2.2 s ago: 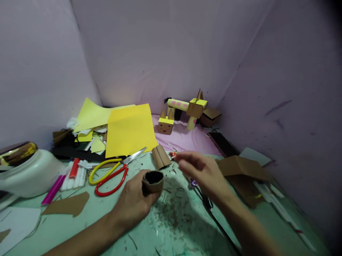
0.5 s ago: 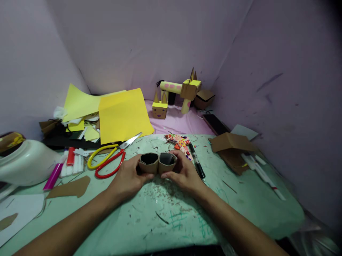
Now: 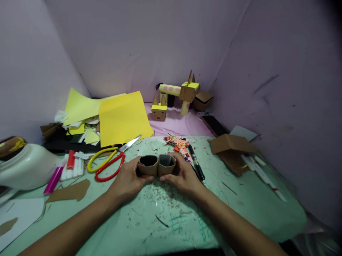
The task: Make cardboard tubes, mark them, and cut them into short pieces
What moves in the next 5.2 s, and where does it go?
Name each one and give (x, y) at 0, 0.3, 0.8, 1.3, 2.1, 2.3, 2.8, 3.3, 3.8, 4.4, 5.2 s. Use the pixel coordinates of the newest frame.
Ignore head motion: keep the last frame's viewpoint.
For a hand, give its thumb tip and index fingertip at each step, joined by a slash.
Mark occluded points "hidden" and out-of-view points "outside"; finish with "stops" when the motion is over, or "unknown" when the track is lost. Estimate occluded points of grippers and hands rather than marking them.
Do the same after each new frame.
brown cardboard tube: (148, 166) (147, 164) (147, 168) (150, 169) (151, 167) (150, 167) (147, 168) (140, 167) (147, 168) (141, 163) (146, 161)
brown cardboard tube: (166, 165) (165, 162) (167, 167) (167, 163) (167, 164) (167, 165) (165, 166) (160, 169) (168, 163) (161, 170) (165, 165)
left hand: (152, 176)/(150, 166) (153, 176)/(151, 166) (153, 179)/(151, 169) (159, 181)/(158, 165) (159, 170)/(159, 161) (159, 173)/(158, 160) (149, 179)/(151, 169) (150, 183)/(151, 162) (152, 179)/(153, 160) (142, 171)/(146, 157) (154, 164)/(146, 151)
right hand: (159, 179)/(164, 160) (159, 173)/(161, 158) (160, 180)/(161, 162) (162, 170)/(160, 162) (166, 159)/(157, 159) (166, 161)/(158, 157) (158, 178)/(159, 165) (154, 186)/(153, 165) (163, 174)/(161, 164) (156, 187)/(154, 166) (161, 177)/(159, 162)

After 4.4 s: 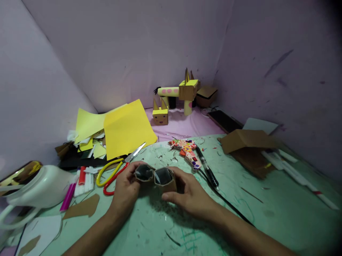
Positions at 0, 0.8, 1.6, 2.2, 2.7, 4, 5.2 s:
brown cardboard tube: (144, 174) (149, 171) (144, 172) (152, 175) (150, 173) (152, 176) (155, 177)
brown cardboard tube: (165, 180) (169, 174) (167, 177) (171, 173) (169, 175) (170, 175) (173, 174)
left hand: (146, 183)/(149, 167) (157, 175)/(149, 160) (152, 178)/(145, 161) (160, 185)/(154, 168) (161, 181)/(152, 167) (161, 183)/(152, 168) (157, 191)/(158, 179)
right hand: (161, 200)/(158, 176) (164, 189)/(162, 172) (171, 179)/(160, 168) (161, 186)/(163, 166) (162, 193)/(161, 164) (166, 182)/(163, 166) (169, 186)/(167, 178)

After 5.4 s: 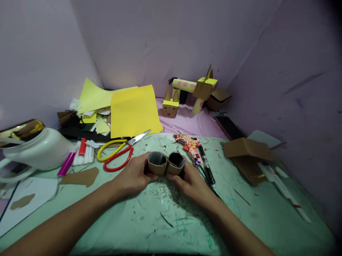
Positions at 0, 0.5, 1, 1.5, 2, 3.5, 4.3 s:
brown cardboard tube: (158, 164) (158, 164) (157, 164) (156, 163) (160, 157) (183, 117) (179, 112)
brown cardboard tube: (176, 164) (176, 165) (175, 165) (176, 166) (181, 158) (195, 118) (196, 113)
left hand: (158, 177)/(159, 166) (158, 177)/(160, 166) (159, 177)/(161, 167) (153, 179)/(159, 158) (164, 167)/(163, 158) (188, 121)/(186, 118) (184, 120)/(183, 116)
right hand: (169, 174)/(169, 167) (171, 176)/(170, 169) (169, 175)/(169, 167) (170, 182)/(174, 154) (176, 165)/(176, 148) (192, 124)/(193, 114) (194, 120)/(194, 109)

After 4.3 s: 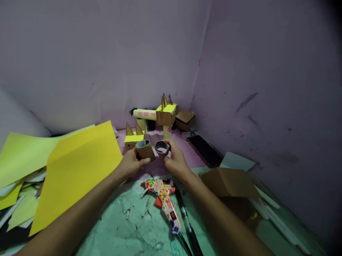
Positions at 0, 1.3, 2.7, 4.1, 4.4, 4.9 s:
brown cardboard tube: (145, 150) (99, 222) stops
brown cardboard tube: (162, 149) outside outside outside outside outside
colorful patterned glue gun: (163, 193) (163, 193) (163, 193) (189, 247) (187, 252) outside
black marker pen: (186, 221) (186, 221) (212, 216) (170, 234) stops
left hand: (151, 160)/(150, 154) outside outside outside outside outside
right hand: (162, 156)/(160, 144) outside/(123, 254) (210, 220)/(207, 208) outside/(180, 253) outside/(183, 253) outside

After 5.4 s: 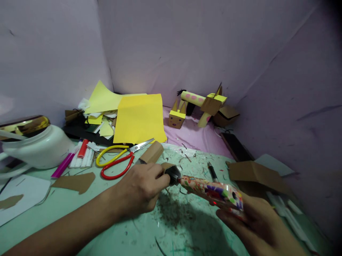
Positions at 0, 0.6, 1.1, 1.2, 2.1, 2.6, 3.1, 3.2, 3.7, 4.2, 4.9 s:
colorful patterned glue gun: (213, 191) (216, 184) (190, 147) (190, 147) (196, 149) stops
left hand: (159, 181)/(165, 185) (159, 180)/(164, 184) (158, 181)/(164, 182) (159, 180)/(166, 180) (164, 183)/(173, 186) (169, 188)/(171, 186) (168, 186)/(173, 185) (167, 186)/(173, 186) (168, 185)/(176, 185) stops
right hand: (218, 207)/(203, 187) (219, 205)/(211, 195) (190, 151)/(193, 157) (191, 157)/(196, 159) (186, 192)/(173, 163) (180, 188)/(183, 149) (174, 187)/(179, 148) stops

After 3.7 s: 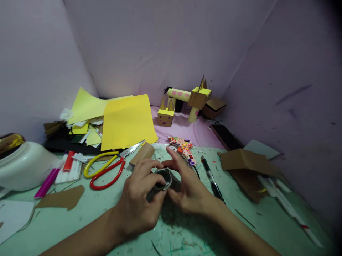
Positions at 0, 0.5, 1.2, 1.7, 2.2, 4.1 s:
brown cardboard tube: (163, 179) (163, 179) (164, 178) (161, 173) (166, 173) (175, 166)
red and yellow scissors: (112, 164) (112, 164) (112, 164) (112, 164) (118, 160) (144, 181)
left hand: (159, 186)/(166, 186) (160, 187)/(168, 187) (161, 186)/(168, 186) (161, 180)/(162, 182) (118, 158)/(121, 152) (136, 175)/(154, 154)
right hand: (166, 188)/(166, 148) (166, 188)/(167, 147) (166, 188)/(167, 146) (160, 189)/(159, 154) (167, 184)/(162, 163) (182, 180)/(169, 157)

